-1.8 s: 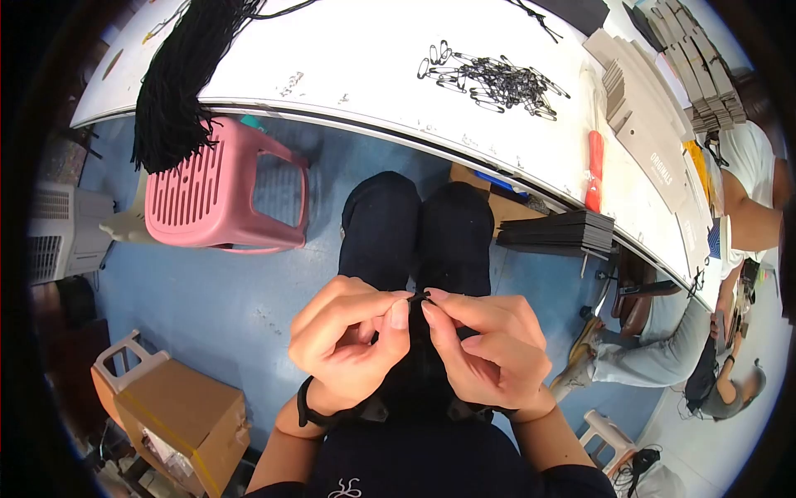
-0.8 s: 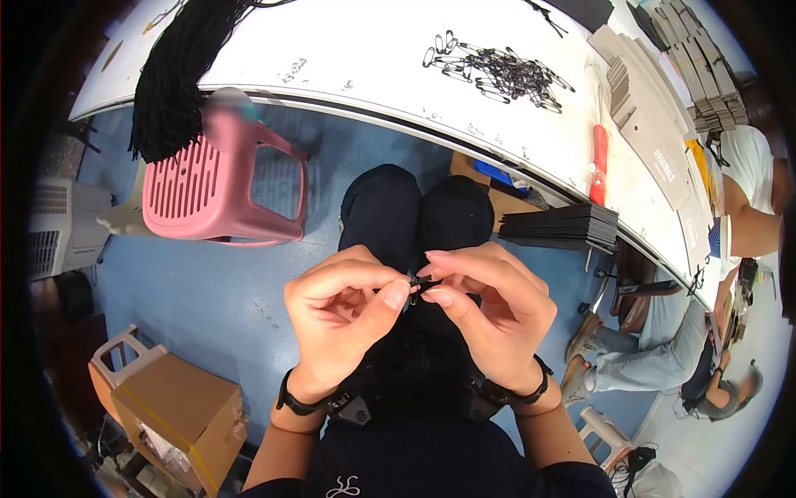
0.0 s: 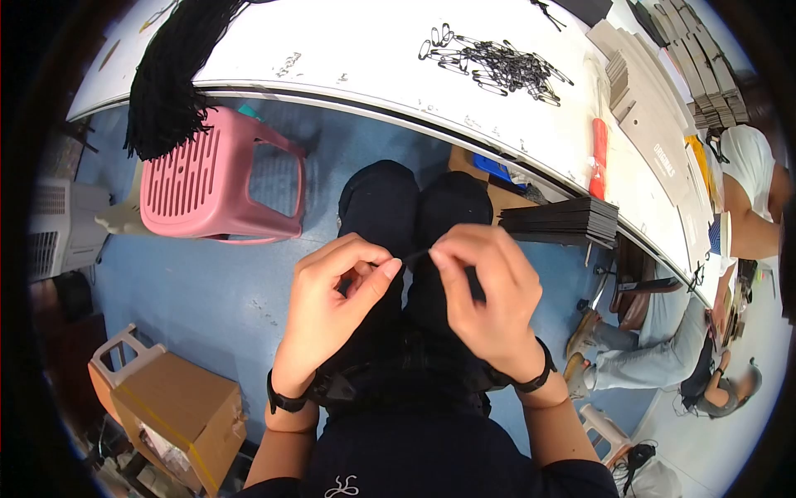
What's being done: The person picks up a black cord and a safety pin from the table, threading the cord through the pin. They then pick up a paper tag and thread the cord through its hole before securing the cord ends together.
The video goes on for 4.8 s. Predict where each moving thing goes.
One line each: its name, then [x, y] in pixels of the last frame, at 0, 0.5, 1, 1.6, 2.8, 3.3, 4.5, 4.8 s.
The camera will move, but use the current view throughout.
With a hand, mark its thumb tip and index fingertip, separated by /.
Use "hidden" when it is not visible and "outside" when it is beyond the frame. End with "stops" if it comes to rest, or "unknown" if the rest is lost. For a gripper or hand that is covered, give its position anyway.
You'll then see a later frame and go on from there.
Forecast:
black cord: [414, 258] [401, 246] [412, 256] [416, 267] [410, 263] [405, 264] [408, 250] [402, 252]
left hand: [388, 266]/[383, 265] [377, 239]/[387, 239] [407, 260]/[415, 261] [417, 277]/[414, 264] [409, 269]/[415, 264] [410, 267]/[414, 264] [400, 252]/[402, 246] [404, 260]/[404, 252]
right hand: [439, 254]/[449, 246] [419, 243]/[423, 240] [430, 269]/[424, 256] [430, 265]/[430, 261] [413, 267]/[422, 262] [416, 264]/[424, 259] [416, 246]/[421, 245] [413, 248]/[419, 247]

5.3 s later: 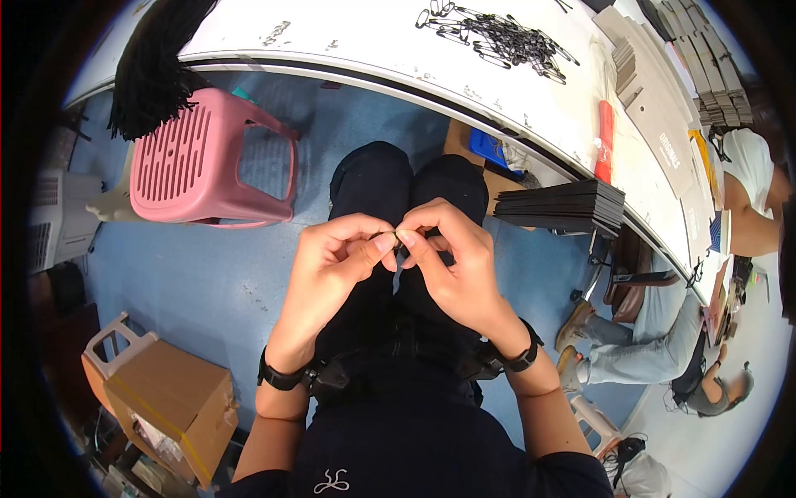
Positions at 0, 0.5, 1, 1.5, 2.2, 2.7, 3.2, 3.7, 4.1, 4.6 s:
black cord: [391, 234] [395, 248] [401, 239] [405, 235] [409, 240] [402, 238] [390, 241] stops
left hand: [387, 240]/[396, 239] [396, 260]/[405, 249] [393, 247]/[401, 239] [400, 243]/[405, 232] [398, 250]/[397, 237] [385, 244]/[395, 229] [369, 237]/[386, 227] [365, 240]/[383, 229] [360, 237]/[377, 235] [365, 240]/[384, 226]
right hand: [403, 233]/[406, 230] [409, 239]/[411, 232] [421, 242]/[417, 235] [413, 244]/[417, 229] [415, 246]/[416, 234] [407, 249]/[406, 233] [416, 248]/[427, 232] [400, 247]/[407, 235] stops

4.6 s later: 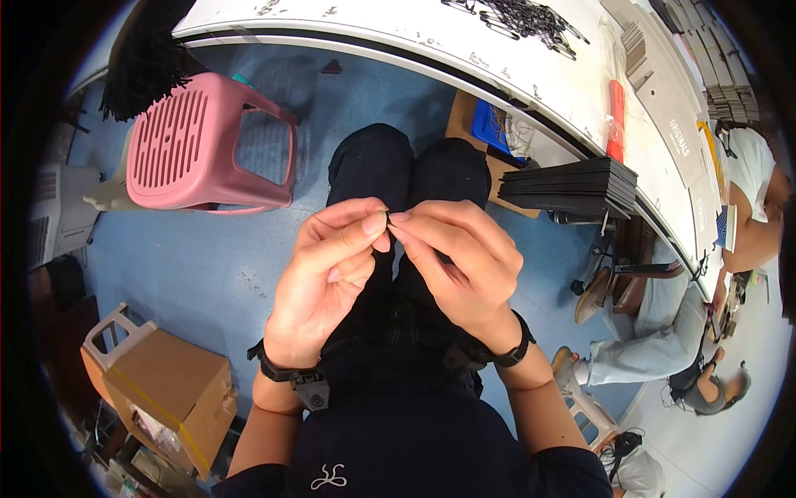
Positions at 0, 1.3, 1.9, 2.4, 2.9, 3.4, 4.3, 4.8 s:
black cord: [388, 219] [403, 229] [407, 229] [413, 232] [414, 246] [429, 238] [394, 240] [351, 260]
black safety pin: hidden [406, 233] [411, 230] [423, 233] [434, 248] [498, 238] [457, 280] hidden
left hand: [363, 219]/[383, 204] [389, 233]/[380, 185] [392, 234]/[381, 202] [389, 222]/[372, 183] [378, 224]/[372, 187] [359, 238]/[363, 239] [340, 200]/[324, 153] [338, 203]/[305, 146]
right hand: [402, 228]/[405, 217] [422, 226]/[422, 216] [427, 227]/[426, 216] [436, 236]/[437, 219] [451, 251]/[449, 237] [517, 237]/[507, 230] [463, 283]/[467, 279] [438, 333]/[461, 294]

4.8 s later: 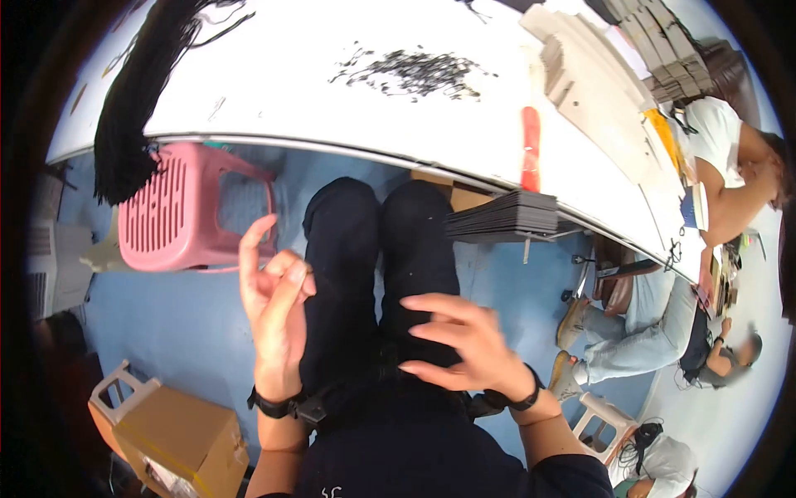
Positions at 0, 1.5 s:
left hand: [302, 265]/[271, 217] [439, 346]/[452, 332]
right hand: [408, 366]/[418, 330] [488, 265]/[513, 252]

